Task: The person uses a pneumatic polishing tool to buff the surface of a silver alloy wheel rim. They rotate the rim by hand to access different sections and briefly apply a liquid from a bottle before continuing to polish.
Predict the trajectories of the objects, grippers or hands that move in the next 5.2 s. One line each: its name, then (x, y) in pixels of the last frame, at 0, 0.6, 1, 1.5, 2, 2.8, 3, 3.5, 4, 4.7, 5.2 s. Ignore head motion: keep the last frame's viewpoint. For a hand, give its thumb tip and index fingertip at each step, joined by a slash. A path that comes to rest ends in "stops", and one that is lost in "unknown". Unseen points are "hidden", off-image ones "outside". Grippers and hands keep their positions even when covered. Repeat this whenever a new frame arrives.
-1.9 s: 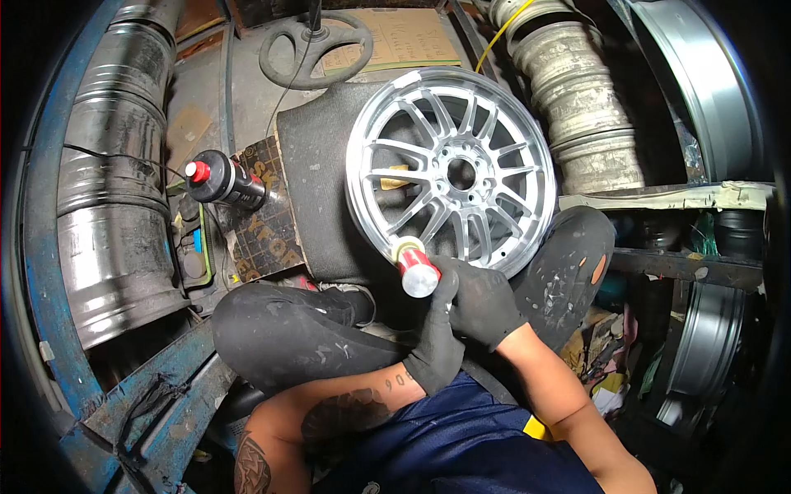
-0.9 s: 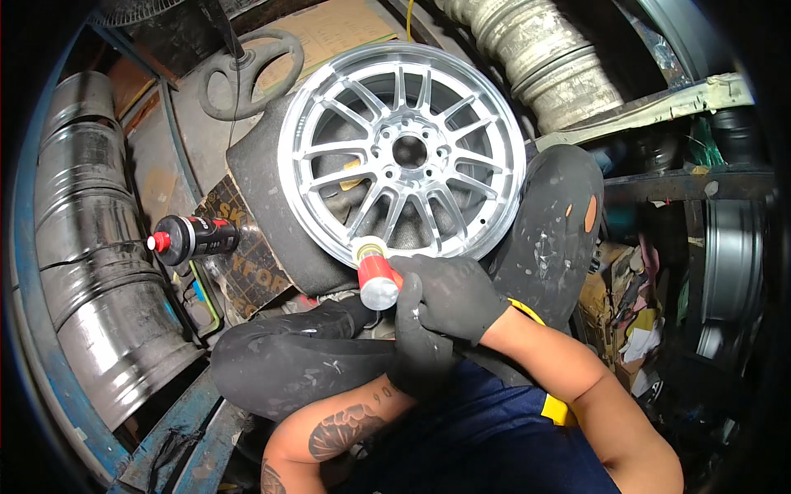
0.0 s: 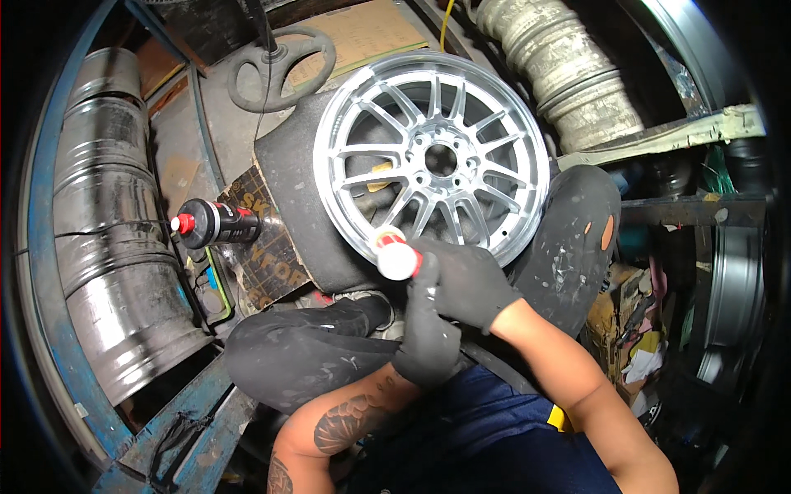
red pneumatic polisher: (395, 256) (411, 272) (423, 277) (421, 267) (436, 278) (430, 274) (430, 272) (426, 271) (426, 271) (452, 261) (479, 283)
left hand: (423, 258)/(452, 246) (438, 276)/(468, 263) (449, 281)/(481, 269) (446, 275)/(474, 261) (459, 282)/(482, 269) (458, 281)/(478, 267) (457, 280)/(476, 267) (454, 279)/(468, 267) (454, 278)/(468, 266) (481, 277)/(492, 263) (529, 310)/(529, 279)
right hand: (421, 283)/(414, 251) (444, 295)/(430, 263) (449, 294)/(437, 264) (445, 288)/(430, 258) (460, 300)/(445, 266) (454, 296)/(440, 262) (453, 294)/(439, 261) (450, 294)/(437, 260) (448, 293)/(436, 260) (467, 290)/(459, 251) (617, 391)/(693, 327)

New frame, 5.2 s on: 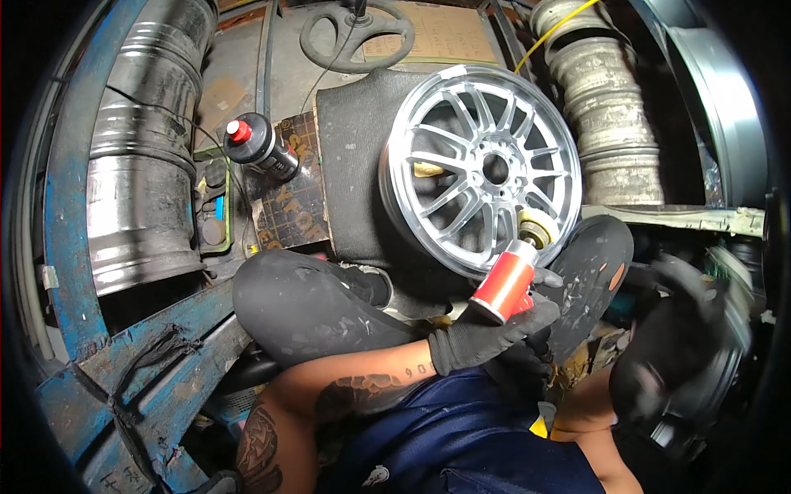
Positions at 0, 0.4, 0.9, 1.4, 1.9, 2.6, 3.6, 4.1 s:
red pneumatic polisher: (508, 282) (497, 280) (486, 278) (459, 267) (445, 259) (484, 267) (556, 256) (607, 133)
silver spoked alloy wheel rim: (488, 169) (488, 169) (488, 169) (488, 169) (488, 169) (488, 169) (466, 186) (477, 191)
left hand: (548, 315)/(549, 291) (534, 311)/(537, 295) (513, 305)/(515, 297) (493, 280)/(493, 284) (480, 265)/(484, 266) (512, 308)/(491, 300) (382, 214)/(362, 212) (581, 241)/(554, 231)

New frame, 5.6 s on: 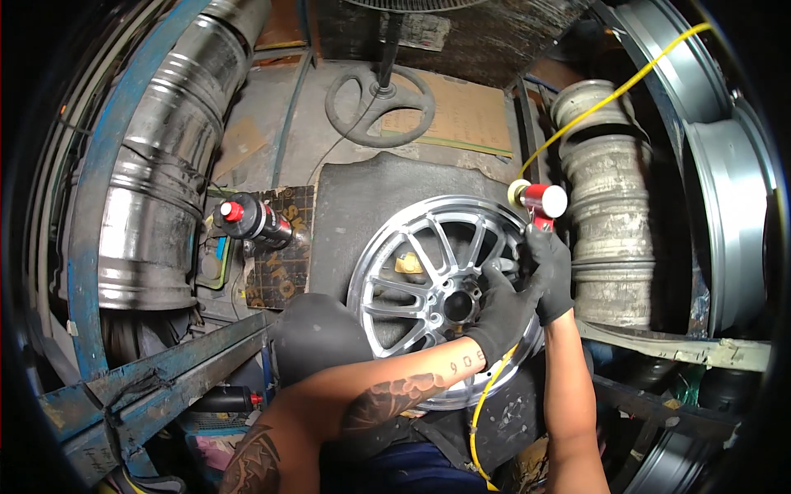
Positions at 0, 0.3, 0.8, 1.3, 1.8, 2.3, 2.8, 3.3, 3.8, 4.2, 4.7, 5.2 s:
red pneumatic polisher: (541, 201) (493, 211) (458, 204) (450, 206) (451, 206) (460, 207) (447, 208) (433, 212) (437, 211) (438, 214) (448, 214) (446, 214)
left hand: (542, 273)/(511, 265) (515, 234)/(496, 245) (493, 223)/(487, 238) (484, 224)/(483, 236) (483, 226)/(480, 236) unknown
right hand: (534, 228)/(521, 233) (498, 242)/(490, 234) (468, 244)/(461, 229) (462, 258)/(455, 240) (456, 246)/(453, 242) (459, 244)/(462, 251) (456, 250)/(455, 249) (450, 261)/(448, 252) (453, 255)/(450, 249) (451, 261)/(449, 258) (450, 262)/(454, 257) (448, 259)/(450, 252)

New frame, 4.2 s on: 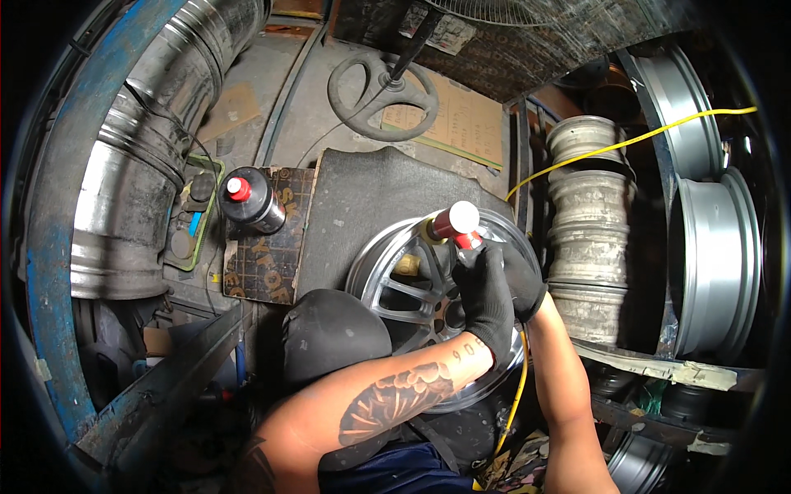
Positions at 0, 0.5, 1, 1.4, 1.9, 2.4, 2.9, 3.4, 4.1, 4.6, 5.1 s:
red pneumatic polisher: (457, 222) (466, 224) (462, 223) (465, 221) (442, 233) (473, 223) (471, 223) (465, 222) (464, 224) (464, 223) (452, 230)
right hand: (466, 271)/(460, 267) (464, 271)/(463, 266) (462, 269)/(460, 260) (462, 268)/(461, 260) (453, 274)/(444, 258) (464, 272)/(466, 263) (467, 266)/(465, 261) (466, 262)/(459, 262) (461, 272)/(464, 264) (464, 278)/(461, 264) (462, 279)/(456, 258)

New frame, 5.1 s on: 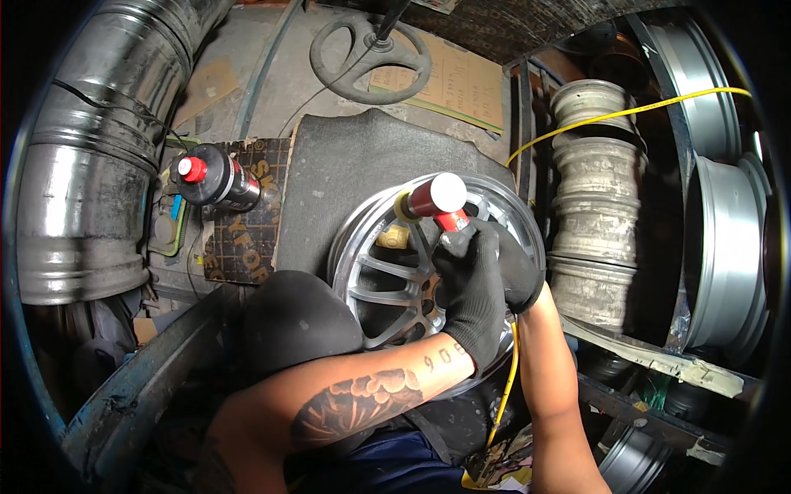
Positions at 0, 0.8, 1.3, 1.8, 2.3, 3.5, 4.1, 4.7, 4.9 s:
red pneumatic polisher: (439, 199) (441, 197) (446, 191) (450, 189) (470, 185) (449, 196) (439, 203) (433, 191) (431, 191)
left hand: (495, 230)/(468, 229) (494, 231)/(470, 229) (491, 227)/(468, 225) (494, 229)/(472, 233) (504, 231)/(468, 233) (492, 238)/(470, 245) (488, 236)/(467, 236) stops
right hand: (448, 258)/(443, 232) (447, 265)/(441, 232) (451, 246)/(452, 234) (450, 237)/(442, 229) (455, 234)/(456, 230) (447, 247)/(446, 240) (447, 261)/(440, 235) (444, 251)/(442, 237) (441, 245)/(441, 240)

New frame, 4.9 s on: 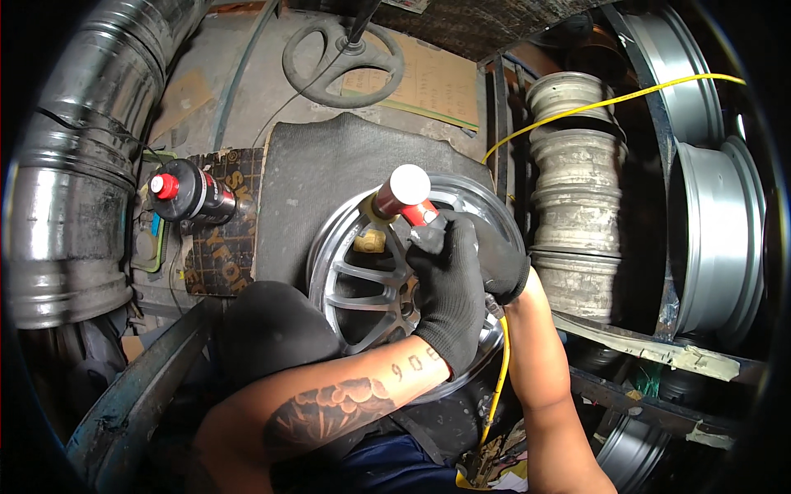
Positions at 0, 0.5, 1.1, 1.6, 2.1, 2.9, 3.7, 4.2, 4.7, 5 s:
red pneumatic polisher: (404, 194) (438, 183) (432, 181) (424, 185) (434, 180) stops
left hand: (459, 225)/(444, 235) (481, 219)/(451, 229) (486, 218)/(450, 232) (482, 221)/(466, 223) (492, 220)/(463, 224) unknown
right hand: (415, 248)/(416, 243) (431, 237)/(437, 233) (430, 252)/(432, 231) (433, 245)/(432, 231) (432, 254)/(431, 227) (432, 253)/(433, 225) (433, 255)/(437, 234) (432, 252)/(437, 228) (430, 253)/(438, 231) (426, 252)/(434, 235)

